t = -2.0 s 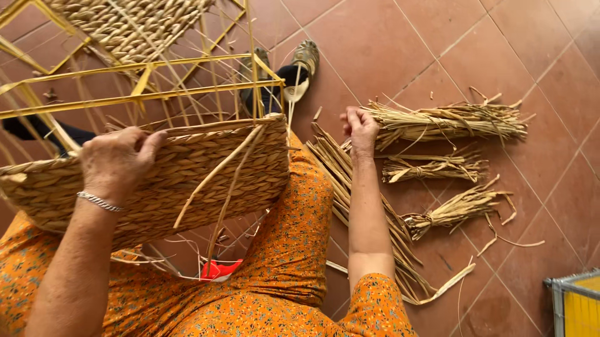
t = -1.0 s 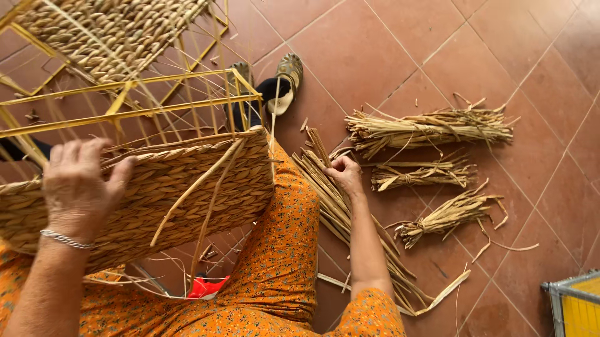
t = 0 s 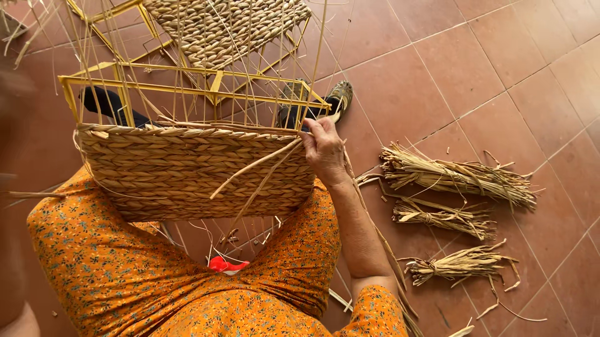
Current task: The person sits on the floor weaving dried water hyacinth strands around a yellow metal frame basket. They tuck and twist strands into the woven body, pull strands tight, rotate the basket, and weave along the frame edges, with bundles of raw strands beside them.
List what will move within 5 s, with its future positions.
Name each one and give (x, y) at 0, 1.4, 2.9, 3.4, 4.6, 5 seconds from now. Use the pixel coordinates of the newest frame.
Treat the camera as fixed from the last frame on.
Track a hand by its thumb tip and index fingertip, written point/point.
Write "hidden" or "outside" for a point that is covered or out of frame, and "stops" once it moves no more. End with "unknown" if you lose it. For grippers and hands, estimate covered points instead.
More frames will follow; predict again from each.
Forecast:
long dried water hyacinth strand: hidden (165, 116) (156, 166) (159, 171) (145, 87) (141, 129)
right hand: (303, 131)/(306, 120) (296, 130)/(289, 121) (283, 122)/(289, 125) (283, 125)/(275, 119) (275, 124)/(275, 121) (270, 125)/(273, 125)

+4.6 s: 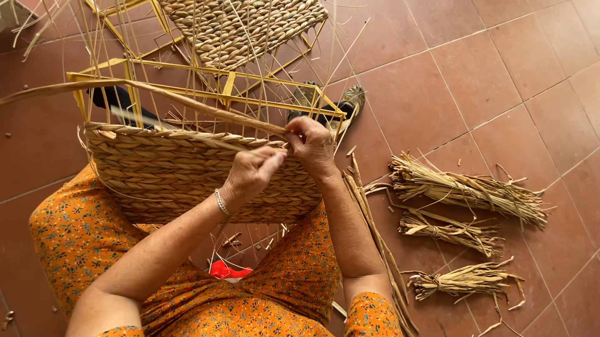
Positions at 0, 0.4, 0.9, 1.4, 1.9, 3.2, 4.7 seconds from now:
long dried water hyacinth strand: (155, 90) (149, 133) (149, 132) (144, 132) (153, 145) (151, 154) (141, 131)
left hand: (278, 155)/(284, 154) (244, 140)/(242, 137) (254, 169)/(250, 159) (257, 130)/(257, 125) (275, 124)/(269, 129) (249, 168)/(245, 146) (232, 140)/(227, 135)
right hand: (287, 133)/(287, 130) (282, 134)/(285, 134) (276, 129)/(279, 123) (274, 137)/(275, 131) (280, 136)/(278, 131) (268, 131)/(271, 120) (258, 141)/(256, 138)

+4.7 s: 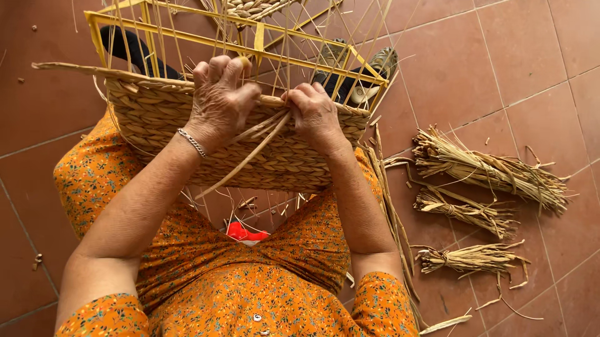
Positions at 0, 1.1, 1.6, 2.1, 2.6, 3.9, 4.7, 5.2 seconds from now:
yellow metal basket frame with woven panel: (236, 108) (233, 106) (228, 106) (230, 107) (240, 107) (230, 93) (236, 98) (236, 108)
long dried water hyacinth strand: (164, 82) (163, 70) stops
left hand: (260, 100)/(256, 94) (278, 58)/(274, 62) (275, 54)/(274, 58) (277, 60)/(271, 60) (235, 14)/(235, 15) outside (143, 7)/outside outside
right hand: (287, 103)/(286, 99) (305, 57)/(306, 56) (363, 64)/(375, 58) (364, 75)/(366, 77) (369, 72)/(369, 63) (236, 35)/(236, 37) (231, 37)/(228, 31) (396, 71)/(392, 69)

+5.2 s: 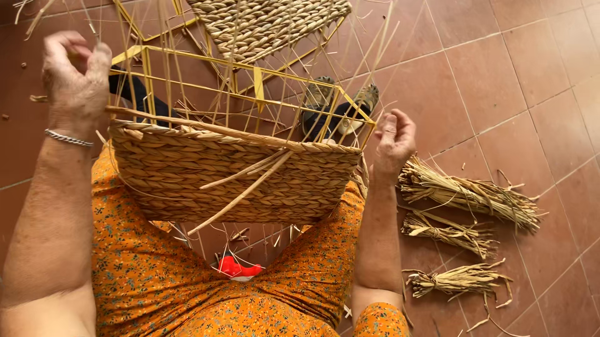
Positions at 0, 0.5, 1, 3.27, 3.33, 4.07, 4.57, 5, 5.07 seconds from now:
yellow metal basket frame with woven panel: (236, 148) (229, 156) (219, 155) (285, 108) (285, 104) (231, 97) (255, 175) (270, 213) (264, 203)
left hand: (109, 47)/(92, 37) (81, 86)/(72, 63) (2, 90)/(11, 78) unknown
right hand: (386, 116)/(382, 113) (379, 131)/(366, 130) (400, 135)/(385, 142) (358, 213)/(340, 199) (360, 206)/(341, 190) (240, 243)/(249, 222) outside outside outside/(154, 320)

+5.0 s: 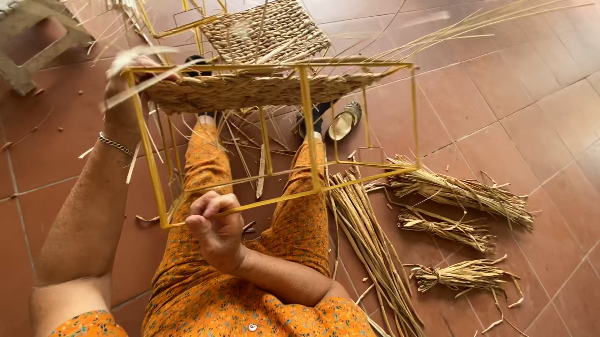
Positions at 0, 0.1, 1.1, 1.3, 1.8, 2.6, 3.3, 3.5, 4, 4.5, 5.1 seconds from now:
yellow metal basket frame with woven panel: (277, 122) (273, 120) (263, 100) (260, 97) (265, 98) (263, 111) (268, 112) (269, 113) (271, 112) (272, 115) (276, 115)
left hand: (127, 39)/(170, 60) (133, 37)/(171, 57) (274, 149)/(264, 144) (267, 147)/(261, 145) (265, 161)/(269, 154) (284, 168)/(282, 164) (303, 173)/(310, 163) (305, 171)/(309, 165) (307, 172)/(304, 169) (315, 174)/(312, 169) (329, 179)/(322, 176)
right hand: (190, 217)/(207, 209) (191, 212)/(204, 201) (191, 185)/(192, 178) (256, 191)/(257, 187) (296, 159)/(296, 151) (318, 176)/(313, 173) (327, 174)/(329, 166) (328, 175)/(335, 168) (353, 174)/(354, 168) (355, 176)/(352, 174) (372, 170)/(375, 170)

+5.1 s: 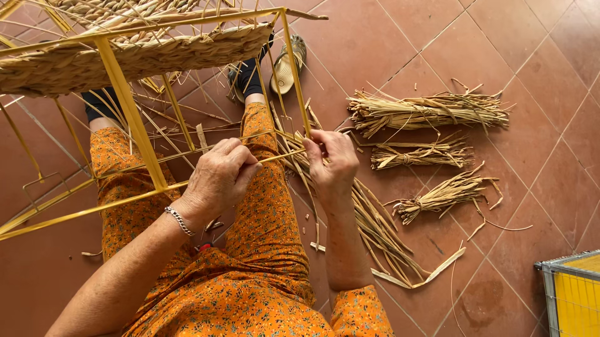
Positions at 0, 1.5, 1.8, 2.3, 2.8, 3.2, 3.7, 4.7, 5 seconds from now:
yellow metal basket frame with woven panel: (145, 108) (137, 122) (138, 114) (139, 110) (141, 107) (140, 108) (140, 109) (129, 109) (125, 107)
left hand: (257, 166)/(247, 166) (264, 182)/(251, 183) (260, 174)/(247, 175) (256, 171)/(244, 172) (257, 165)/(245, 165) (258, 165)/(244, 164) (257, 168)/(246, 166) (253, 166)/(252, 147) (186, 169)/(180, 154)
right hand: (308, 141)/(313, 138) (303, 53)/(293, 71) (305, 84)/(296, 94) (306, 115)/(295, 111) (309, 129)/(303, 134) (309, 134)/(309, 137) (359, 127)/(349, 143) (285, 160)/(285, 161) (248, 165)/(249, 156)

